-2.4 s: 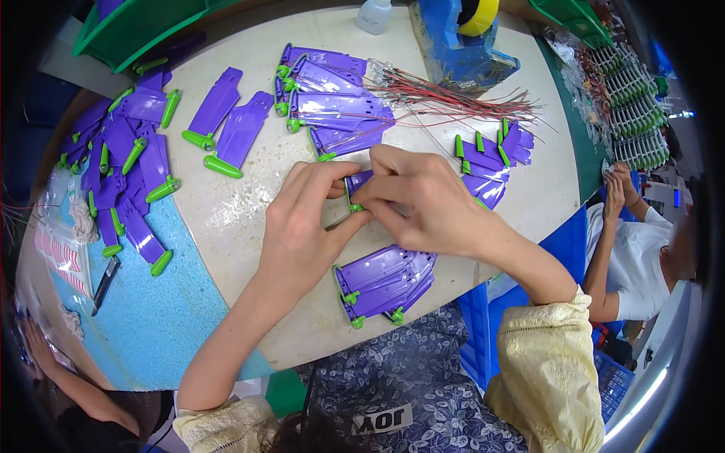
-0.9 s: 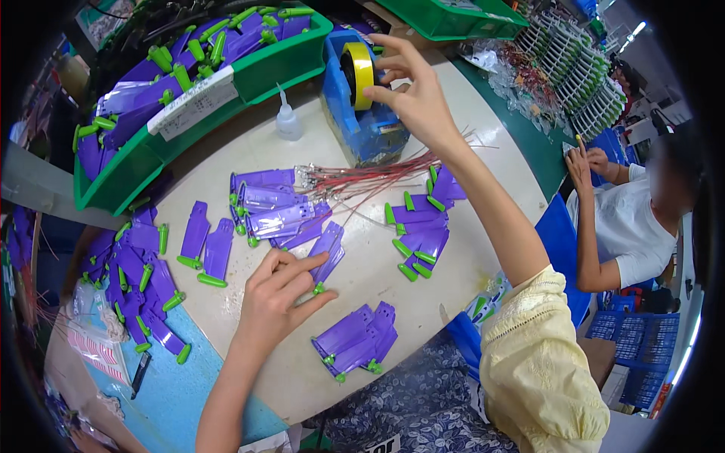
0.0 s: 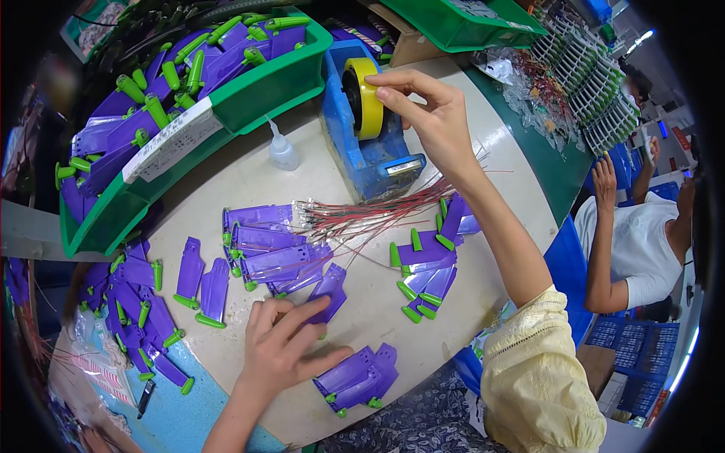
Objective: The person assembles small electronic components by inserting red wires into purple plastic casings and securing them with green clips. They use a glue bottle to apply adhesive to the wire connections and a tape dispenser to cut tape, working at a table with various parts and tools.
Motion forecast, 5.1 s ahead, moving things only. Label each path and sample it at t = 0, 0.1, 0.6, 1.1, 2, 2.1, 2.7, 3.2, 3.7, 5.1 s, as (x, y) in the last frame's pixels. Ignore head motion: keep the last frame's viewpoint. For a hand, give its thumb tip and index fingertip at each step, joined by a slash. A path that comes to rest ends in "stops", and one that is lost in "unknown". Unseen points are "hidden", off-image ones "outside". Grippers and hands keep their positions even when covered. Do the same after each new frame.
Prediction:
left hand: (334, 337)/(317, 333) (340, 290)/(330, 275) (360, 111)/(349, 92) (355, 111)/(343, 93) (367, 119)/(355, 88) (368, 120)/(356, 88) (376, 121)/(359, 90) (378, 121)/(362, 101) (379, 127)/(364, 99) (376, 127)/(349, 98)
right hand: (376, 95)/(365, 83) (378, 96)/(364, 82) (374, 102)/(361, 87) (377, 101)/(363, 85) (379, 99)/(386, 90) (379, 99)/(381, 86) (379, 100)/(385, 96) (384, 106)/(387, 97) (377, 99)/(384, 89) (387, 78)/(384, 83)

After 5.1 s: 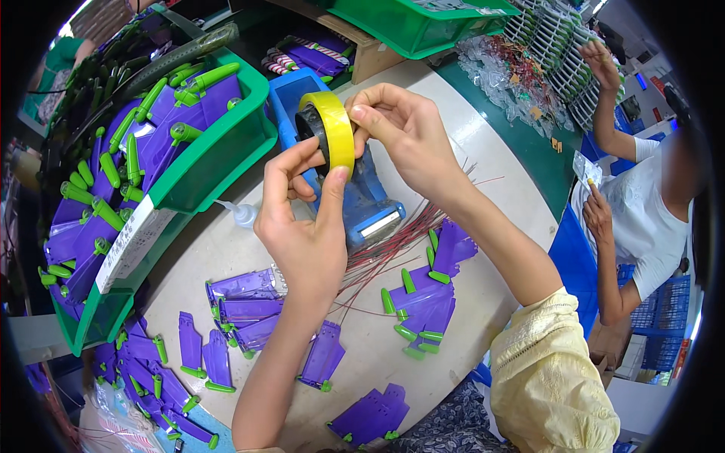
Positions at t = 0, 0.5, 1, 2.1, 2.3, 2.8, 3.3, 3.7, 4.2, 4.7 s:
yellow tape roll: (326, 136) (332, 133) (332, 155) stops
purple casing with green clip: (323, 354) (323, 354) (323, 354) (323, 354) (323, 354) (323, 354) (323, 354) (327, 346) (326, 338) (326, 349)
left hand: (347, 170)/(311, 142) (351, 160)/(308, 123) (354, 270)/(346, 253) (274, 415)/(274, 403) (292, 406)/(290, 395) (294, 390)/(283, 381) (341, 373)/(308, 364) (340, 370)/(315, 374) (337, 368)/(324, 344) (331, 377)/(310, 361)
right hand: (351, 109)/(349, 115) (338, 78)/(340, 75) (408, 261)/(405, 248) (497, 334)/(506, 335) (501, 311)/(523, 306) (367, 177)/(377, 198) (364, 362)/(353, 352) (351, 368)/(330, 354) (357, 317)/(349, 287) (334, 346)/(332, 341)

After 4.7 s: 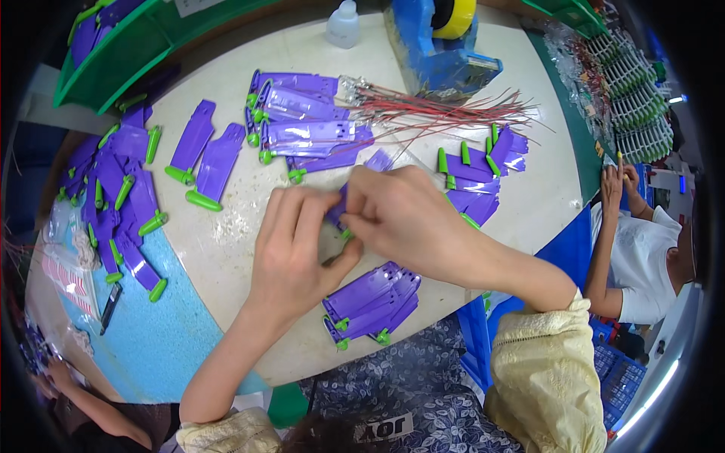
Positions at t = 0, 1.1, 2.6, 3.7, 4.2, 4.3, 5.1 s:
purple casing with green clip: (358, 188) (301, 175) (301, 175) (301, 175) (301, 175) (301, 175) hidden
purple casing with green clip: (362, 289) (346, 223) (359, 190) (356, 194) (339, 207) (336, 207) (324, 168)
purple casing with green clip: hidden (366, 314) (366, 314) (366, 314) (366, 314) (366, 314) (356, 202)
thin red wire lead: hidden (367, 215) (377, 176) (385, 162) hidden hidden hidden
left hand: (340, 239)/(332, 198) (340, 256)/(341, 227) (353, 247)/(334, 233) (357, 239)/(350, 181) (349, 237)/(332, 166) (353, 240)/(332, 170) (339, 229)/(332, 198)
right hand: (365, 192)/(367, 184) (374, 225)/(381, 222) (387, 172)/(382, 169) (374, 218)/(360, 203) (350, 215)/(360, 213) (343, 213)/(352, 207) (382, 186)/(387, 181)

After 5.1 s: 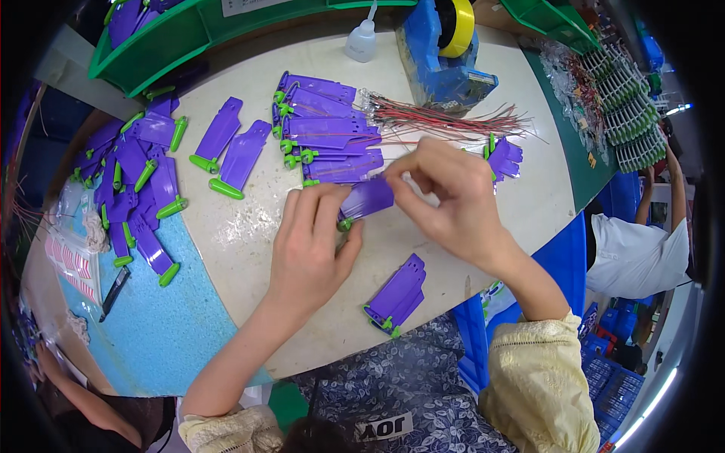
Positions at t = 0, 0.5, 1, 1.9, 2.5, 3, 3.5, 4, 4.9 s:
purple casing with green clip: (369, 198) (369, 207) (370, 210) (364, 202) (370, 197) (376, 192) (377, 190) (375, 192) (331, 180)
thin red wire lead: (385, 174) (359, 206) (358, 209) (361, 217) (384, 190) (403, 183) (403, 181) (405, 181) (397, 182)
left hand: (352, 224)/(348, 193) (357, 230)/(352, 188) (363, 233)/(348, 188) (359, 228)/(346, 200) (363, 240)/(349, 222) (365, 244)/(344, 231) (365, 245)/(355, 216) (365, 236)/(366, 204) (370, 282)/(373, 260)
right hand: (395, 182)/(400, 177) (364, 209)/(366, 201) (362, 207)/(362, 200) (377, 225)/(364, 222) (393, 178)/(397, 175) (469, 132)/(466, 125) (474, 96)/(485, 115) (383, 221)/(368, 207) (392, 102)/(395, 101)

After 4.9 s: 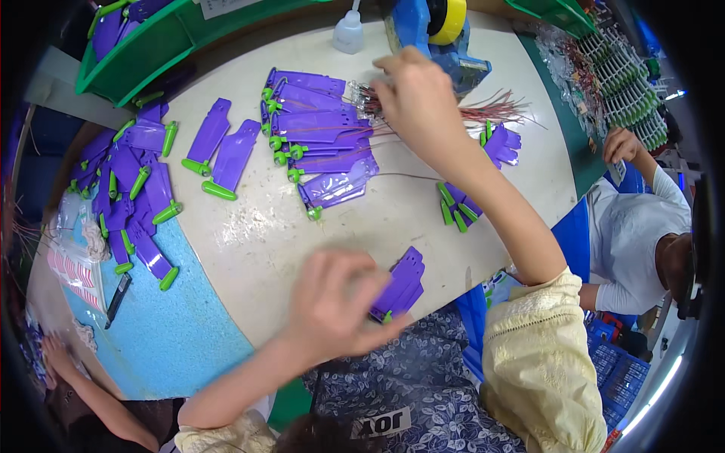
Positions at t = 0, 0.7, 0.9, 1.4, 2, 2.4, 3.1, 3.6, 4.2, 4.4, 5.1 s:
purple casing with green clip: (399, 284) (355, 206) (349, 219) (362, 206) (359, 194) (356, 197) (359, 192) (360, 191) (351, 192) (341, 178) (341, 178)
purple casing with green clip: hidden (398, 294) (398, 294) (398, 294) (398, 294) (398, 294) (398, 294) (398, 294) (398, 294) (398, 294) (361, 226)
thin red wire lead: hidden hidden hidden (359, 219) (376, 184) (372, 179) (391, 158) (396, 159) (383, 157) (393, 158) hidden
left hand: (367, 277)/(368, 256) (342, 232)/(335, 197) (351, 238)/(339, 197) (357, 239)/(339, 200) (357, 239)/(342, 215) (357, 244)/(339, 230) (359, 241)/(340, 231) (357, 242)/(345, 218) (353, 229)/(353, 197) (361, 249)/(367, 215) (352, 244)/(342, 191)
right hand: (381, 93)/(384, 92) (372, 183)/(375, 173) (356, 217)/(354, 210) (369, 224)/(357, 212) (372, 194)/(376, 190) (376, 183)/(385, 177) (430, 103)/(440, 78) (459, 98)/(461, 111) (393, 140)/(392, 128) (374, 83)/(376, 76) (352, 222)/(354, 214)

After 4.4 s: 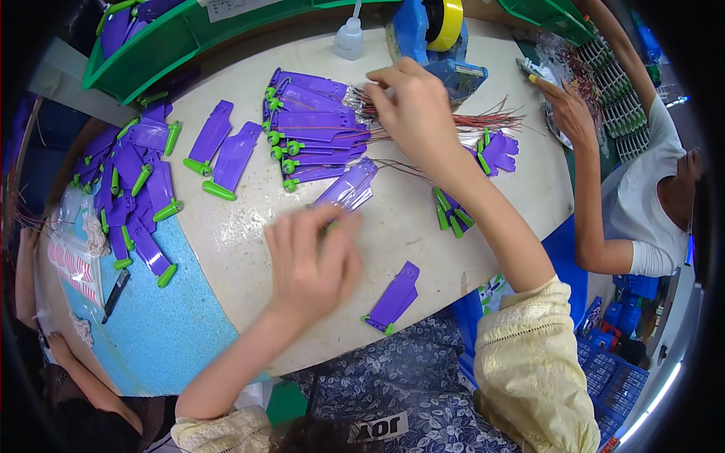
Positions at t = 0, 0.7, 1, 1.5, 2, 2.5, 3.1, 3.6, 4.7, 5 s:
purple casing with green clip: (393, 298) (357, 230) (359, 226) (359, 206) (359, 208) (359, 204) (355, 212) (355, 207) (349, 223) (349, 223)
stack of wired purple casings: (315, 127) (315, 127) (315, 127) (315, 127) (315, 127) (315, 127) (315, 127) (315, 127) (315, 127) (337, 166)
purple casing with green clip: hidden hidden hidden hidden hidden hidden hidden hidden (310, 87) (309, 105)
thin red wire lead: hidden hidden (349, 235) (371, 204) (373, 207) (396, 178) (395, 177) (387, 181) (399, 186) hidden
left hand: (358, 252)/(364, 218) (349, 247)/(340, 194) (355, 249)/(339, 204) (357, 254)/(335, 242) (356, 254)/(331, 244) (356, 249)/(347, 232) (358, 248)/(353, 188) (354, 246)/(355, 221) (334, 201)/(317, 149) (327, 147)/(304, 104)
right hand: (374, 89)/(376, 82) (350, 225)/(352, 217) (359, 244)/(350, 239) (377, 200)/(383, 198) (380, 208)/(377, 204) (468, 61)/(469, 64) (414, 186)/(407, 188) (400, 187)/(398, 182) (371, 126)/(384, 98) (337, 48)/(349, 31)

